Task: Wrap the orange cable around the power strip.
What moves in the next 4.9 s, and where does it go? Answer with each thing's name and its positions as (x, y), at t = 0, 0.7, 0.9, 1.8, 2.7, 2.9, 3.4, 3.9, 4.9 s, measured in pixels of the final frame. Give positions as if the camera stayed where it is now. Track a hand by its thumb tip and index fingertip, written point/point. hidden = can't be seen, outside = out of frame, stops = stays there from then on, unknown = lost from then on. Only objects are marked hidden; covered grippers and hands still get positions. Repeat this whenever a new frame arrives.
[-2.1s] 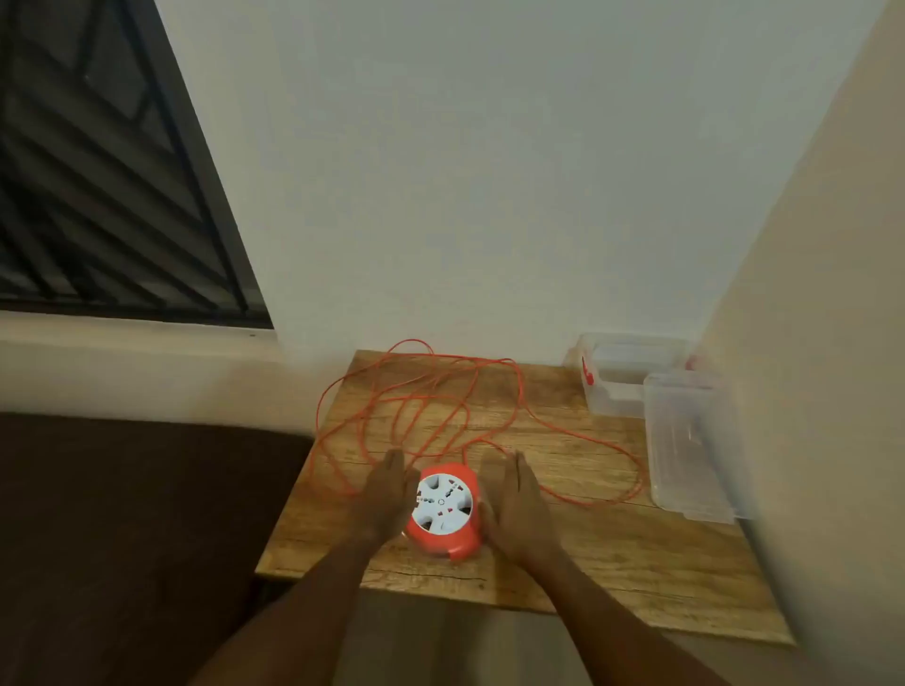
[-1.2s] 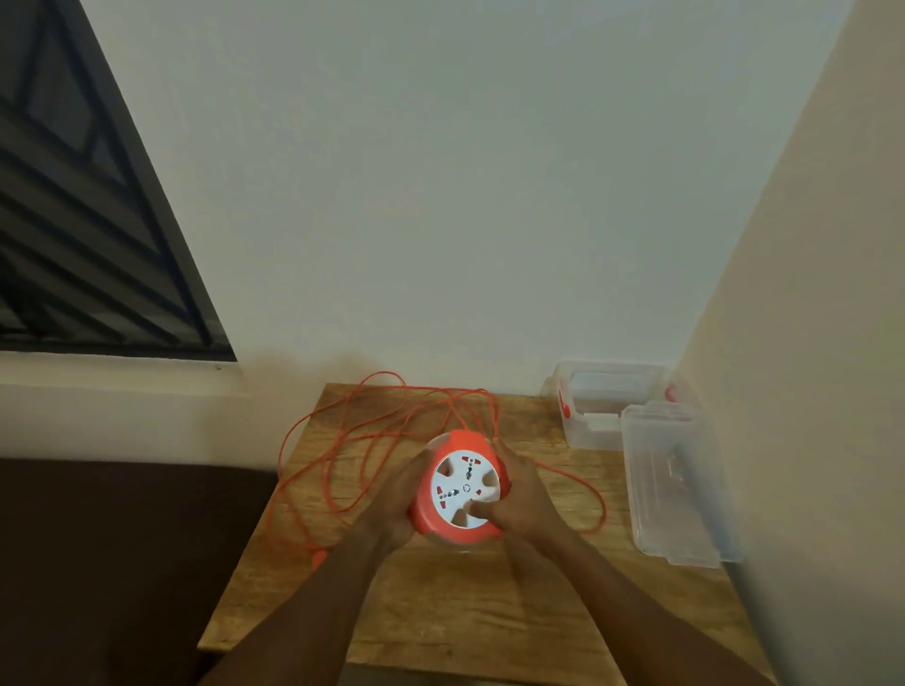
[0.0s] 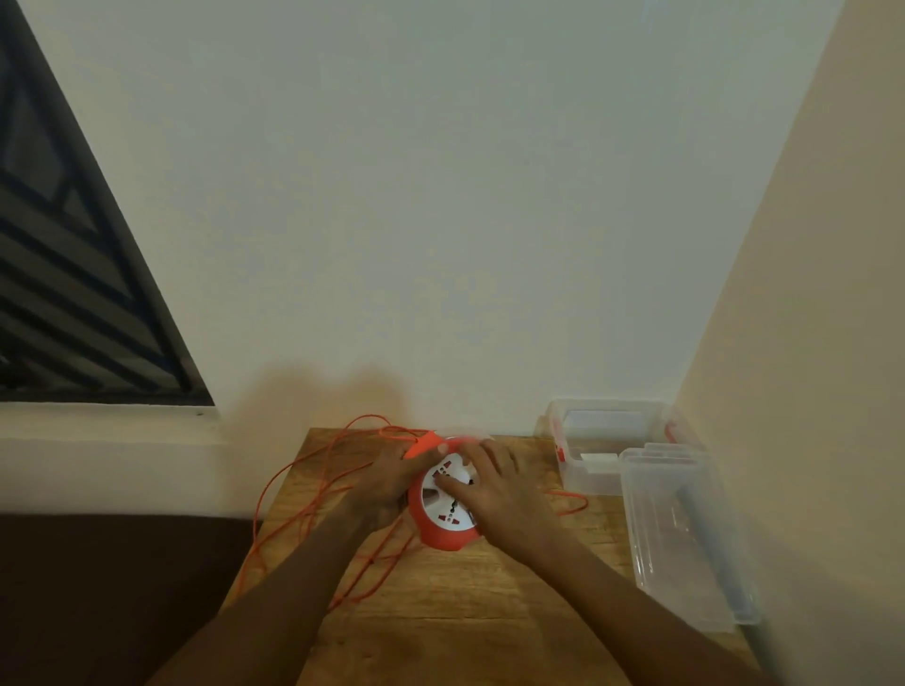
orange and white power strip reel with cable: (454, 492) (453, 495) (454, 491) (443, 462) (467, 438) (460, 443) (454, 450) (453, 451) (462, 415)
left hand: (449, 448)/(455, 444) (451, 444)/(454, 445) (447, 438)/(451, 444) (430, 411)/(438, 423) (446, 393)/(452, 402) (441, 395)/(446, 410) (441, 392)/(452, 412) (442, 391)/(452, 413) (439, 361)/(448, 374)
right hand: (458, 529)/(441, 472) (457, 537)/(446, 462) (450, 513)/(464, 457) (485, 471)/(439, 465) (442, 437)/(473, 405) (444, 468)/(475, 412) (479, 461)/(437, 466) (497, 463)/(437, 457) (442, 430)/(451, 377)

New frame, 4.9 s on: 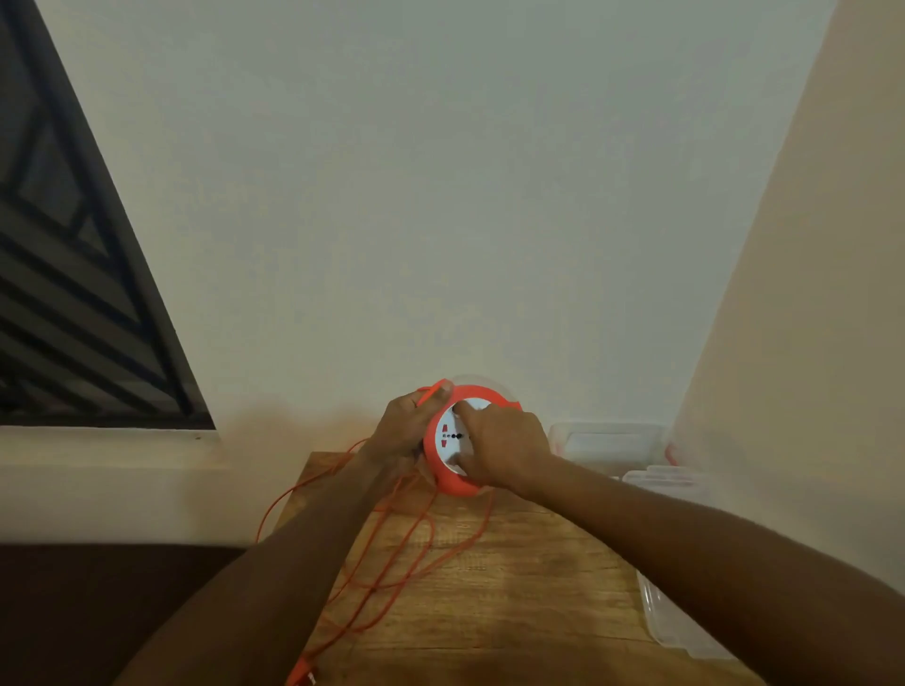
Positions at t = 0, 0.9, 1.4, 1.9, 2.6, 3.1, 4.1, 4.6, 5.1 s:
orange and white power strip reel with cable: (470, 438) (462, 450) (464, 461) (470, 445) (471, 464) (470, 457) (463, 441) stops
left hand: (447, 385)/(456, 398) (447, 391)/(455, 410) (451, 401)/(457, 418) (444, 394)/(455, 409) (451, 402)/(461, 424) (452, 397)/(464, 418) (435, 383)/(445, 406) (448, 391)/(458, 413) (450, 388)/(456, 404)
right hand: (451, 453)/(459, 400) (495, 465)/(448, 462) (491, 485)/(443, 466) (439, 455)/(490, 420) (521, 466)/(468, 473) (507, 475)/(453, 471) (483, 474)/(453, 457) (502, 462)/(442, 455) (484, 453)/(431, 431)

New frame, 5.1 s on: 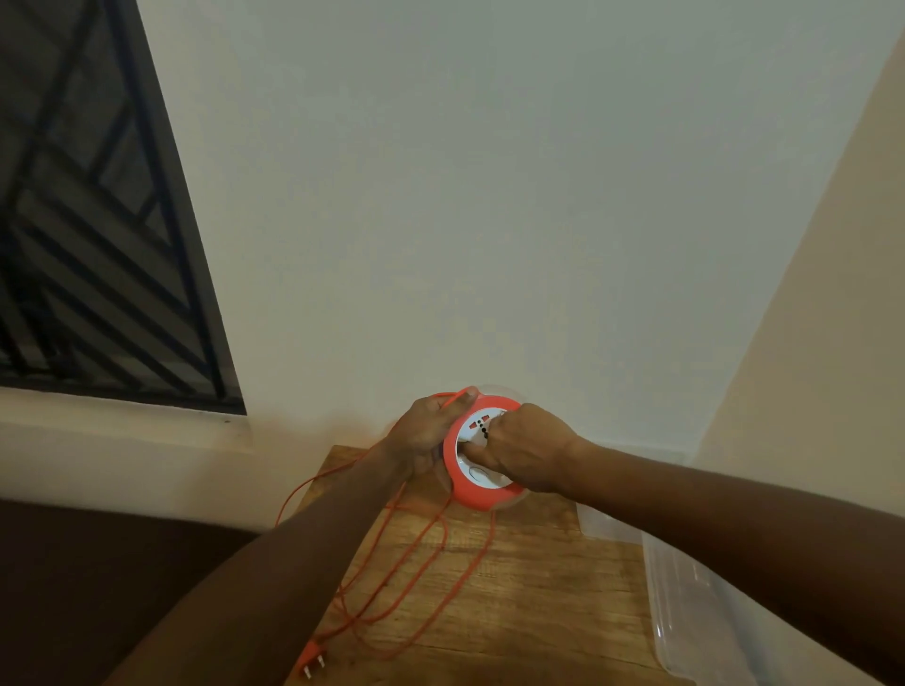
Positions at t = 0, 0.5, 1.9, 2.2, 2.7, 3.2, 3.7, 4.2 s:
orange and white power strip reel with cable: (489, 450) (500, 432) (487, 449) (502, 445) (495, 452) (497, 455) (495, 432) (499, 428)
left hand: (480, 392)/(482, 409) (473, 382)/(484, 399) (474, 387)/(480, 409) (479, 391)/(487, 420) (476, 393)/(483, 419) (489, 395)/(489, 423) (469, 377)/(477, 392) (468, 379)/(479, 390)
right hand: (508, 459)/(458, 433) (475, 417)/(508, 402) (495, 474)/(456, 435) (487, 437)/(517, 419) (520, 487)/(491, 466) (518, 483)/(481, 476) (486, 459)/(466, 404) (460, 444)/(501, 405)

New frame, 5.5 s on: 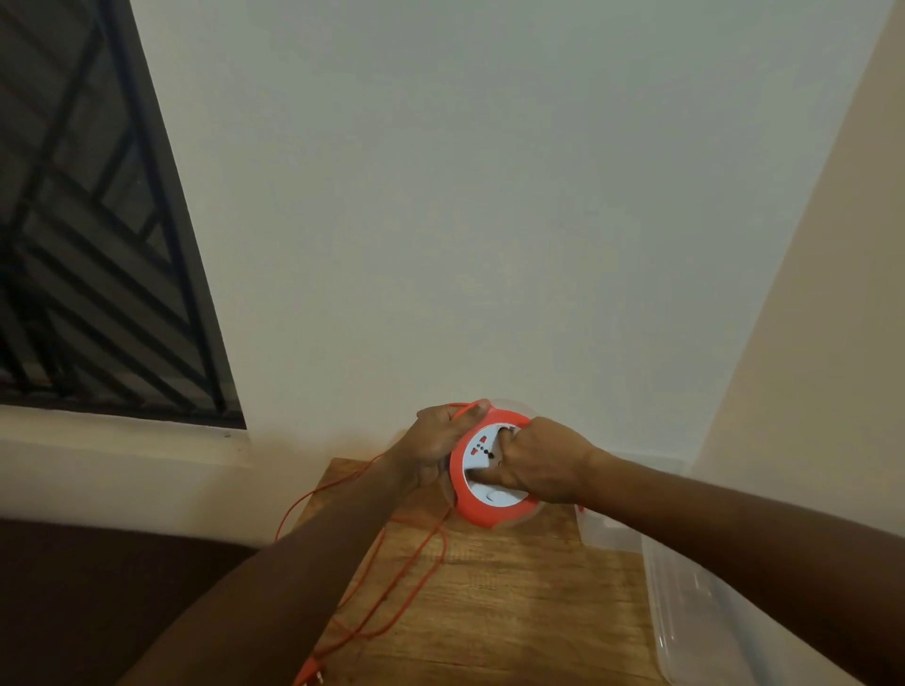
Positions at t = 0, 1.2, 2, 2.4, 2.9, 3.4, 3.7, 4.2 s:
orange and white power strip reel with cable: (496, 465) (497, 455) (493, 450) (498, 429) (501, 441) (495, 454) (500, 456) (495, 442)
left hand: (483, 403)/(493, 424) (478, 395)/(489, 416) (467, 391)/(479, 411) (468, 378)/(478, 394) (473, 394)/(485, 412) (479, 395)/(486, 415) (485, 398)/(492, 419) (472, 383)/(482, 403)
right hand: (524, 491)/(467, 464) (535, 473)/(489, 447) (523, 472)/(468, 458) (476, 443)/(482, 388) (464, 443)/(522, 431) (528, 478)/(497, 470) (528, 468)/(502, 449) (505, 471)/(464, 430)

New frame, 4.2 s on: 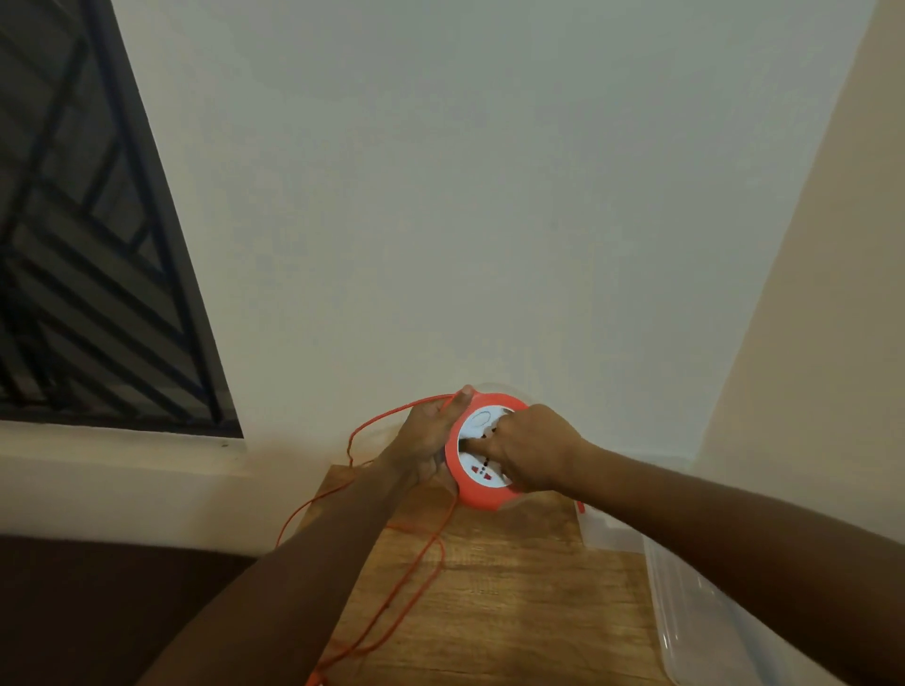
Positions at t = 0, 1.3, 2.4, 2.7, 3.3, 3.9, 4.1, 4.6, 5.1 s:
orange and white power strip reel with cable: (492, 448) (477, 432) (482, 405) (487, 437) (470, 464) (475, 479) (471, 483) (479, 444) (471, 449)
left hand: (467, 389)/(478, 408) (456, 375)/(466, 391) (455, 353)/(466, 364) (464, 381)/(472, 403) (453, 406)/(464, 425) (461, 417)/(474, 441) (457, 420)/(468, 444) (449, 395)/(460, 418) (445, 399)/(458, 418)
right hand: (502, 477)/(461, 436) (506, 465)/(462, 448) (463, 420)/(469, 368) (462, 445)/(509, 427) (511, 494)/(480, 484) (502, 497)/(458, 490) (502, 505)/(451, 493) (457, 460)/(494, 443) (431, 459)/(476, 444)

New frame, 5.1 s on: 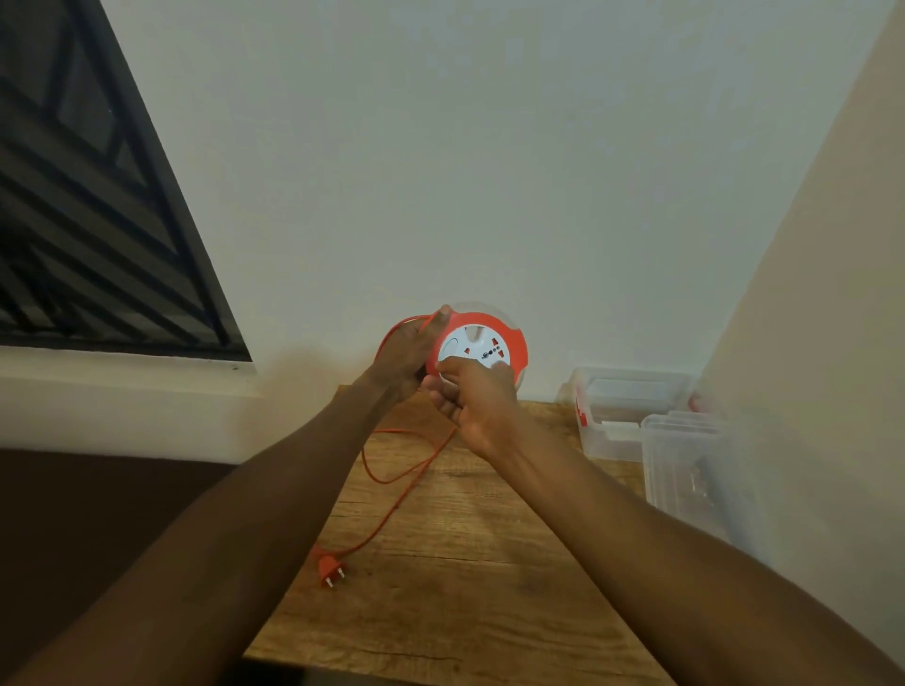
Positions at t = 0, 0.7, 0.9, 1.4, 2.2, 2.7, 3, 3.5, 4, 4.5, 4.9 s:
left hand: (449, 310)/(462, 330) (453, 316)/(466, 338) (451, 314)/(465, 333) (455, 314)/(470, 333) (458, 310)/(468, 328) (459, 317)/(469, 336) (453, 315)/(462, 338) (465, 319)/(479, 341) (462, 317)/(478, 336) (462, 311)/(474, 331) (461, 315)/(471, 334)
right hand: (435, 366)/(480, 355) (512, 386)/(446, 373) (510, 387)/(447, 368) (499, 383)/(454, 367) (455, 366)/(481, 326) (454, 371)/(498, 364) (510, 392)/(484, 373) (516, 393)/(453, 383) (501, 387)/(459, 373) (459, 367)/(489, 331) (472, 372)/(505, 359)

